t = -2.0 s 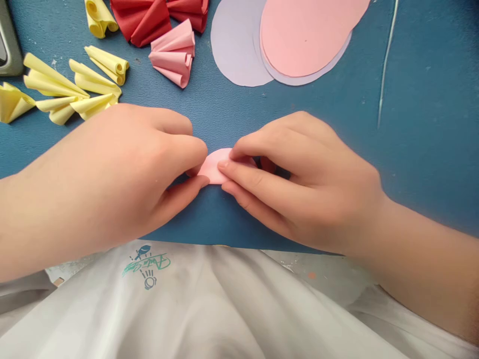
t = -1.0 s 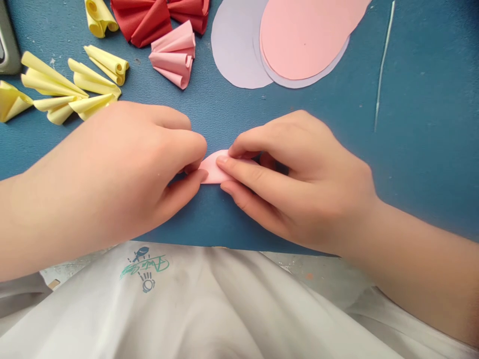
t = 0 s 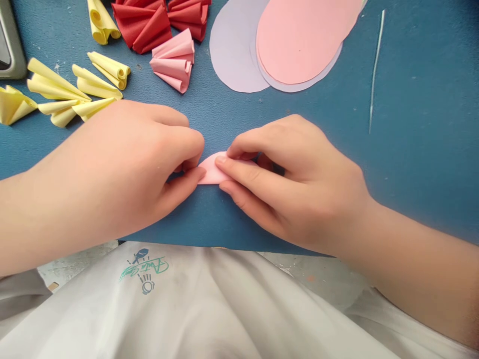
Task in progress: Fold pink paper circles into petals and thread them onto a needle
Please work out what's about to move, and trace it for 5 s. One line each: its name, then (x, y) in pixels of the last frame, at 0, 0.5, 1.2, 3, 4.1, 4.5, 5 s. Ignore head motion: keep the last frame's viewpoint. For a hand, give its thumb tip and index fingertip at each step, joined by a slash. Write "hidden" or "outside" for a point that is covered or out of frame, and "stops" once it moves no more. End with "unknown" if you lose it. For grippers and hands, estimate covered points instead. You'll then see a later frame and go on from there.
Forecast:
pink paper circle: (214, 170) (215, 167) (219, 167) (223, 168) (234, 161) (234, 161) (238, 154)
left hand: (197, 158)/(167, 185) (188, 162)/(167, 184) (189, 160)/(166, 182) unknown
right hand: (228, 168)/(227, 188) (221, 177)/(211, 190) (234, 175)/(218, 180) (249, 175)/(270, 195) (247, 166)/(257, 165) (247, 170)/(261, 168) (255, 163)/(267, 157)

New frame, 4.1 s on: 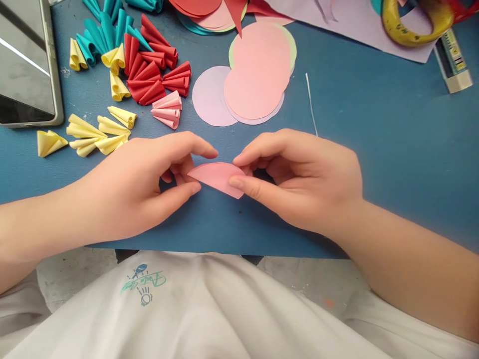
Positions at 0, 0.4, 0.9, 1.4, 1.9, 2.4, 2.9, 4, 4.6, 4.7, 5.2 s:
pink paper circle: (218, 177) (218, 177) (220, 172) (225, 167) (227, 165) (221, 182) (226, 184) (220, 174) (225, 167) (225, 173) (216, 180)
left hand: (193, 181)/(212, 172) (198, 177)/(210, 177) (198, 183)/(205, 173) (193, 181)/(209, 167) (194, 185)/(210, 169) (204, 200)/(231, 182) (200, 201)/(221, 177) (204, 179)/(219, 178) (214, 179)/(211, 197) (213, 175)/(206, 194) (210, 195)/(227, 156)
right hand: (229, 181)/(233, 179) (229, 184)/(235, 181) (235, 178)/(237, 174) (240, 165)/(238, 165) (235, 184)/(237, 165) (241, 177)/(223, 183) (243, 180)/(235, 198) (234, 194)/(230, 209) (242, 179)/(245, 193) (235, 181)/(242, 192) (210, 197)/(226, 190)

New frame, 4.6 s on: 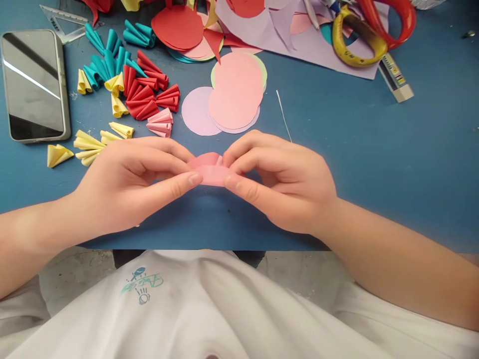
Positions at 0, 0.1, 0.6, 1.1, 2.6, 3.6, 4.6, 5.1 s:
pink paper circle: (210, 171) (210, 176) (203, 182) (207, 171) (201, 180) (195, 188) (191, 189) (192, 191)
left hand: (201, 180)/(198, 196) (200, 178)/(195, 193) (200, 195)/(208, 161) (212, 200)/(210, 186) (211, 200)/(203, 202) (203, 201)/(195, 203) (206, 193)/(206, 187) (202, 194)/(209, 178)
right hand: (225, 180)/(229, 192) (220, 182)/(226, 192) (199, 197)/(214, 191) (206, 190)/(219, 165) (185, 208)/(212, 175) (190, 199)/(221, 191) (186, 199)/(219, 203) (188, 202)/(216, 197)

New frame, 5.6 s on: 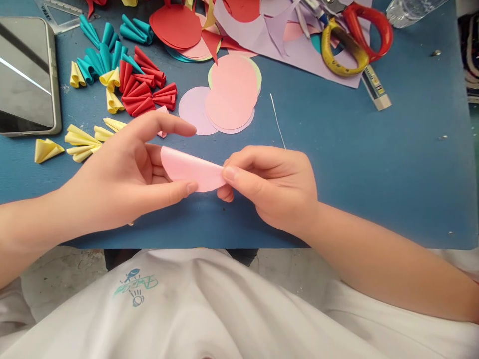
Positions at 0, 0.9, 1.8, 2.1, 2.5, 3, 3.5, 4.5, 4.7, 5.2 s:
pink paper circle: (194, 172) (208, 168) (199, 170) (194, 171) (193, 174) (193, 173) (193, 174) (203, 167) (204, 169) (201, 161)
left hand: (194, 187)/(194, 141) (202, 182)/(190, 163) (202, 176)/(186, 175) (191, 173)/(185, 177) (188, 172)/(183, 178) (187, 175)/(175, 179) (183, 177)/(177, 177) (194, 188)/(200, 152) (189, 189)/(204, 153) (196, 184)/(199, 159)
right hand: (208, 185)/(229, 197) (190, 188)/(207, 138) (198, 173)/(213, 138) (202, 174)/(197, 157) (202, 169)/(198, 174) (207, 178)/(195, 189) (199, 182)/(189, 166) (198, 192)/(207, 148) (197, 192)/(206, 151) (215, 162)/(214, 135)

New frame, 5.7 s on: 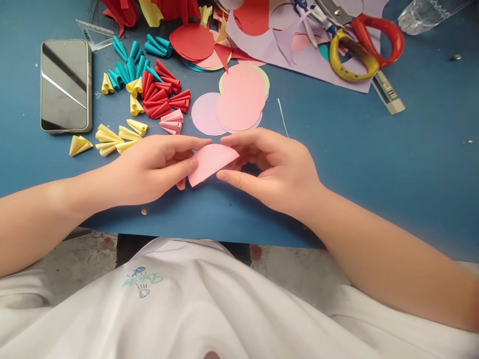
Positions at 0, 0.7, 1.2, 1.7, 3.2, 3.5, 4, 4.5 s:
pink paper circle: (211, 162) (212, 159) (211, 155) (213, 166) (215, 167) (217, 169) (209, 169) (208, 171)
left hand: (204, 162)/(215, 150) (198, 184)/(215, 151) (200, 180)/(211, 149) (201, 181)/(213, 154) (205, 171)/(190, 185) (216, 176)/(194, 185) (223, 182)/(202, 178) (218, 173)/(206, 168)
right hand: (218, 177)/(215, 153) (220, 171)/(220, 157) (220, 170)/(219, 156) (221, 177)/(229, 171) (207, 193)/(226, 186) (207, 197)/(223, 184) (205, 189)/(222, 158) (197, 195)/(205, 167)

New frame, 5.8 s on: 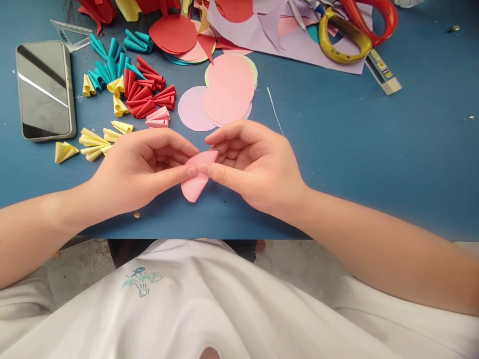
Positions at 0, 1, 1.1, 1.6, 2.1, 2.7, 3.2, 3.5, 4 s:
left hand: (209, 184)/(204, 163) (195, 170)/(199, 171) (194, 169)/(200, 171) (195, 166)/(201, 163) (192, 166)/(199, 169) (192, 169)/(200, 171) (188, 162)/(191, 165) (188, 164)/(191, 168) (190, 168)/(189, 174)
right hand: (183, 181)/(203, 149) (187, 179)/(207, 149) (186, 179)/(208, 149) (186, 172)/(212, 143) (190, 182)/(206, 147) (195, 172)/(208, 152) (203, 161)/(208, 150) (201, 159)/(201, 161) (200, 159)/(201, 165)

